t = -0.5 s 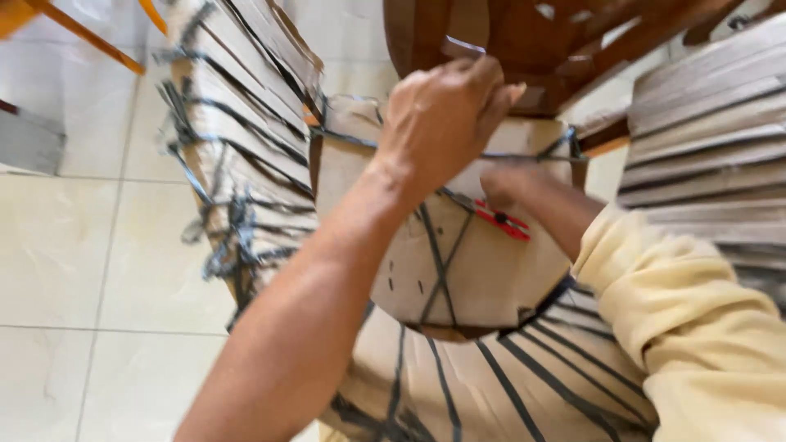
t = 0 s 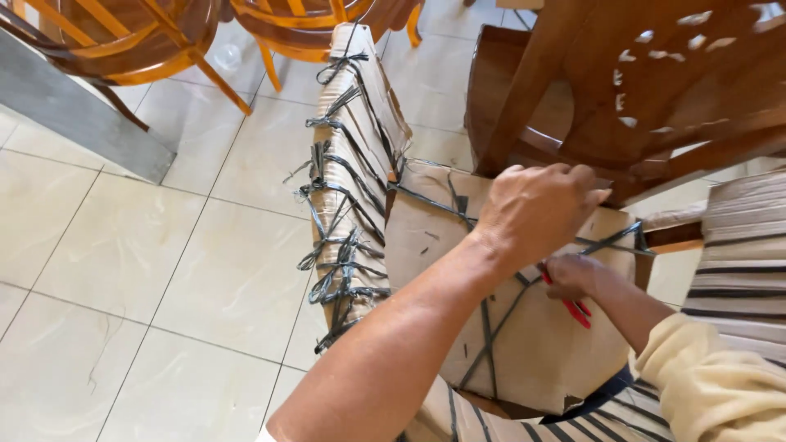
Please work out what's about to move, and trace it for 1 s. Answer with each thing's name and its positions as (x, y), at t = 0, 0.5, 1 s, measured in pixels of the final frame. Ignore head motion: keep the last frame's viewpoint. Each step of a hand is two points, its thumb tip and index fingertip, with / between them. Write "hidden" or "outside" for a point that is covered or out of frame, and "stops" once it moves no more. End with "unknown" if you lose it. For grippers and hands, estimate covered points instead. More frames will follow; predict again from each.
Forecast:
red utility knife: (567, 300) (652, 260) (639, 222)
left hand: (593, 196)/(576, 191) (539, 211)/(507, 204) (568, 227)/(554, 217)
right hand: (547, 296)/(554, 283) (644, 247)/(644, 241) (629, 250)/(639, 222)

